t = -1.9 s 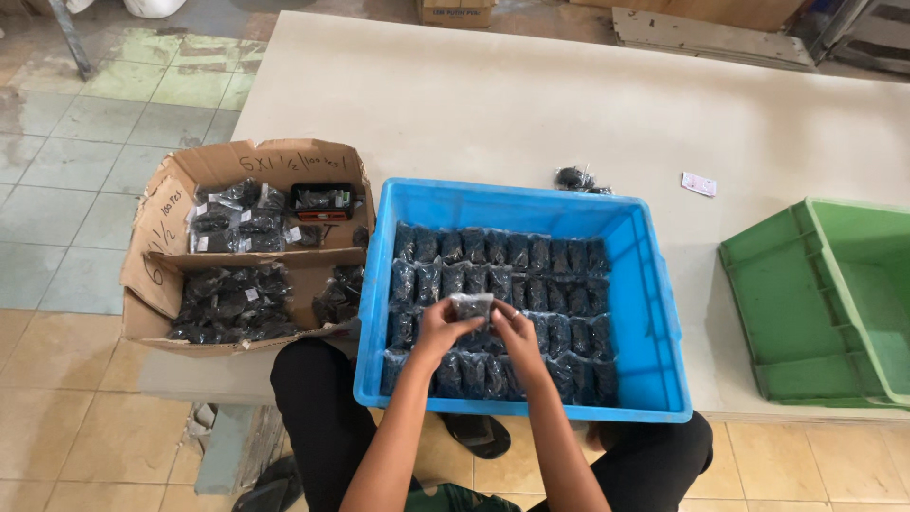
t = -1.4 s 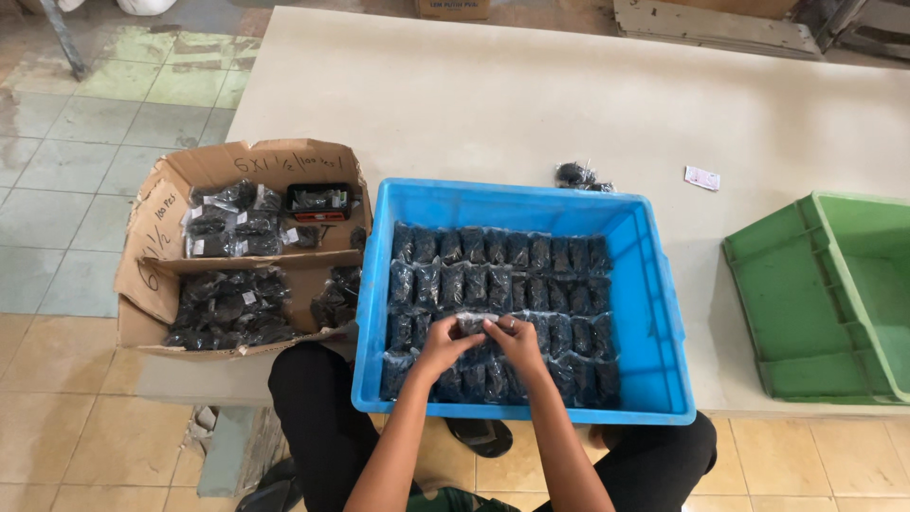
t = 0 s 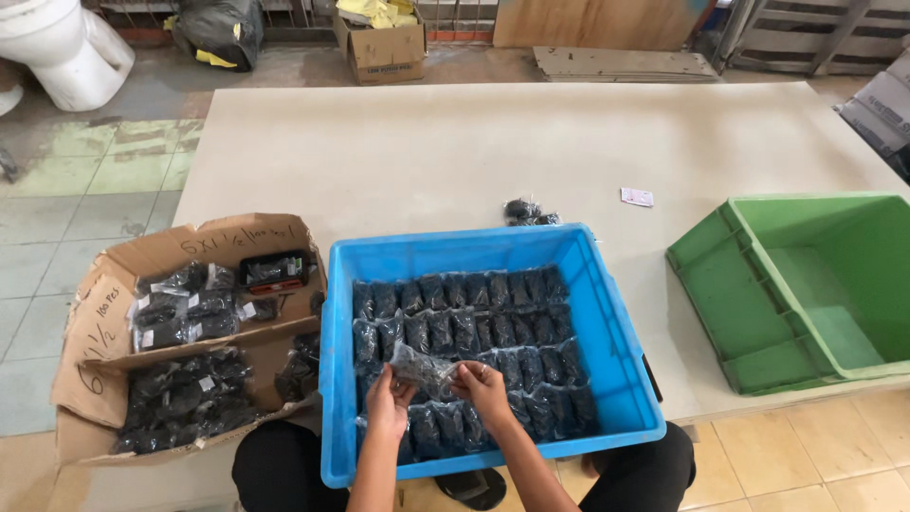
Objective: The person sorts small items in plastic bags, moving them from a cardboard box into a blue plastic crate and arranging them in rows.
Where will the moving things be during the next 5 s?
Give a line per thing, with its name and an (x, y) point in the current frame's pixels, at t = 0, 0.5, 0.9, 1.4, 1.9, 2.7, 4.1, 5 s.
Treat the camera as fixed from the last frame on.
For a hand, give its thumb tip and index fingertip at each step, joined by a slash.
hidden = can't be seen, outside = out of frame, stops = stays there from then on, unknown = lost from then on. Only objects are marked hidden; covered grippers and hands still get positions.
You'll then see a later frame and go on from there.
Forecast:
clear bag of black screws: (425, 371) (423, 364) (421, 365) (434, 382) (486, 337) (480, 327) stops
left hand: (387, 365)/(396, 364) (388, 363)/(398, 360) (393, 360)/(402, 360) (420, 365)/(428, 369) (465, 316)/(465, 346) (463, 350)/(467, 313) (180, 389)/(172, 374) (185, 413)/(187, 387)
right hand: (461, 368)/(453, 368) (441, 388)/(445, 384) (455, 388)/(457, 362) (439, 357)/(435, 372) (482, 360)/(501, 329) (479, 341)/(486, 324) (206, 396)/(168, 369) (231, 399)/(223, 374)

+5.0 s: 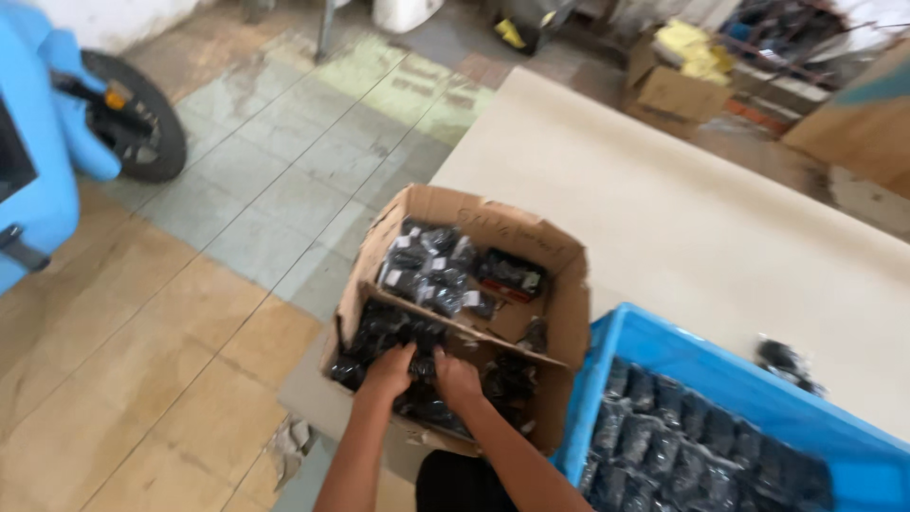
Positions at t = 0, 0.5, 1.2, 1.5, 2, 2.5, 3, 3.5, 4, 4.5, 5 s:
clear bag of black screws with white label: (422, 366) (647, 438) (685, 501) (689, 507) outside outside outside (687, 502) (695, 493) (688, 489) (697, 502)
left hand: (408, 374)/(416, 348) (646, 452)/(629, 433) (647, 471)/(647, 476) (639, 482)/(641, 484) (670, 495)/(668, 494) outside outside (695, 471)/(681, 469) (665, 449)/(658, 451) (642, 448)/(643, 455) (675, 456)/(673, 460)
right hand: (435, 378)/(438, 348) (664, 448)/(666, 454) (734, 510)/outside outside/(754, 507) outside outside outside outside outside outside outside

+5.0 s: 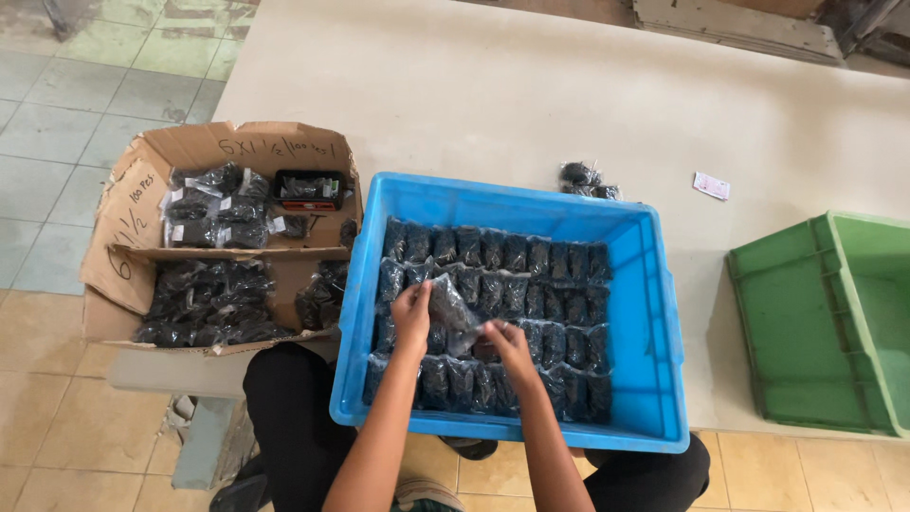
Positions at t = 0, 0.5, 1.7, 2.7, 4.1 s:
clear bag of black screws with white label: (454, 309) (457, 319) (469, 333) (473, 320) (547, 290)
left hand: (428, 281)/(434, 285) (446, 294)/(449, 299) (464, 312)/(466, 309) (483, 355)/(463, 318) (538, 313)/(540, 277)
right hand: (482, 324)/(478, 331) (486, 315)/(480, 324) (479, 318)/(478, 319) (476, 323)/(477, 326) (531, 302)/(545, 286)

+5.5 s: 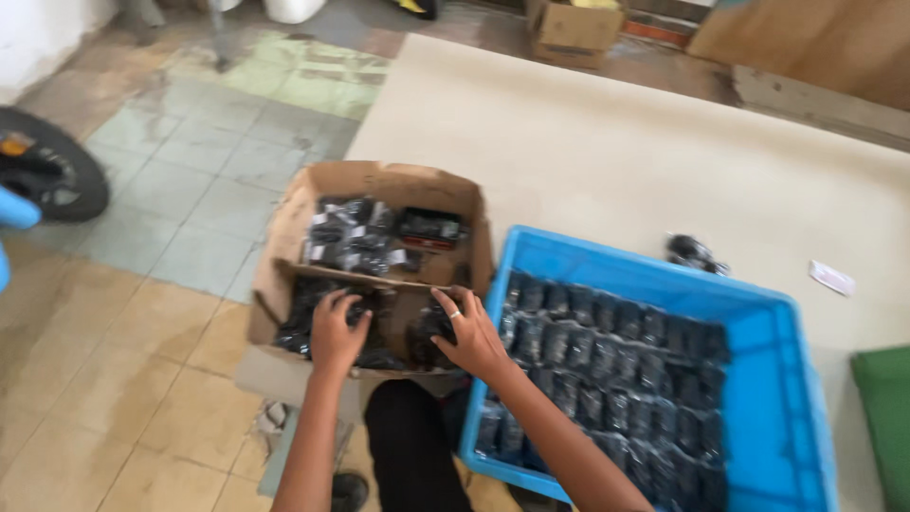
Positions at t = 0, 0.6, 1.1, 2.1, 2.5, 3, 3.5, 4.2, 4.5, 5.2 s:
clear bag of black screws: hidden hidden (342, 343) (428, 325) (566, 386) (610, 394) (598, 415) (597, 417) (576, 448) (556, 453)
left hand: (368, 314)/(359, 298) (312, 328)/(316, 312) (298, 320)/(305, 308) (313, 318)/(310, 311) (516, 357)/(517, 341) (611, 385)/(601, 382) (598, 392)/(599, 390) (599, 398)/(601, 400) (587, 401)/(587, 399) (556, 379)/(556, 380)
right hand: (434, 340)/(432, 288) (349, 345)/(347, 346) (328, 338)/(331, 333) (456, 299)/(445, 301) (594, 362)/(587, 381) (600, 406)/(608, 381) (611, 397)/(609, 388) (624, 404)/(604, 398) (599, 407)/(597, 402) (567, 456)/(565, 466)

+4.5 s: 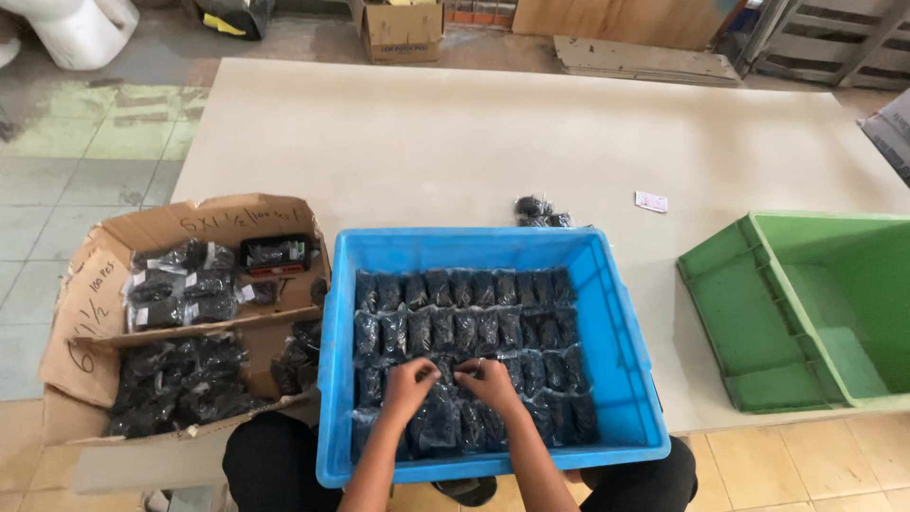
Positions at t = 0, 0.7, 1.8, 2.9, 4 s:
clear bag of black screws: (439, 421) (428, 432) (439, 380) (437, 381) (435, 351)
left hand: (440, 374)/(441, 372) (409, 363)/(410, 364) (429, 368)/(433, 367) (430, 370)/(436, 365) (426, 358)/(434, 364)
right hand: (456, 375)/(457, 371) (445, 431)/(444, 441) (438, 395)/(443, 345) (450, 368)/(441, 364) (426, 370)/(426, 377)

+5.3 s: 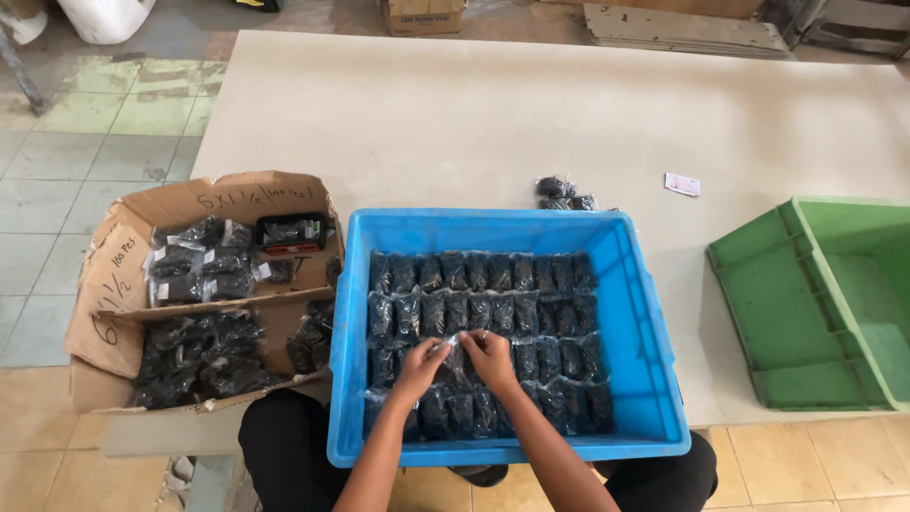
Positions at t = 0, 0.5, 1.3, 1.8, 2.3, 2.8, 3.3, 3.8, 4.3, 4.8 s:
clear bag of black screws: (455, 357) (448, 346) (452, 334) (440, 337) (448, 326) (445, 321) (453, 326) (451, 356) (451, 372) (452, 351)
left hand: (450, 348)/(449, 349) (452, 341)/(447, 339) (449, 337)/(447, 333) (444, 328)/(451, 335) (444, 319)/(444, 326) (457, 334)/(437, 349) (456, 346)/(451, 343) (444, 333)/(448, 328) (439, 341)/(443, 340) (441, 342)/(439, 337)
right hand: (461, 336)/(461, 341) (449, 351)/(457, 324) (457, 348)/(463, 321) (453, 353)/(445, 335) (453, 349)/(456, 342) (450, 343)/(453, 328) (455, 340)/(457, 325) (447, 349)/(450, 343) (459, 353)/(450, 350) (459, 343)/(462, 324)

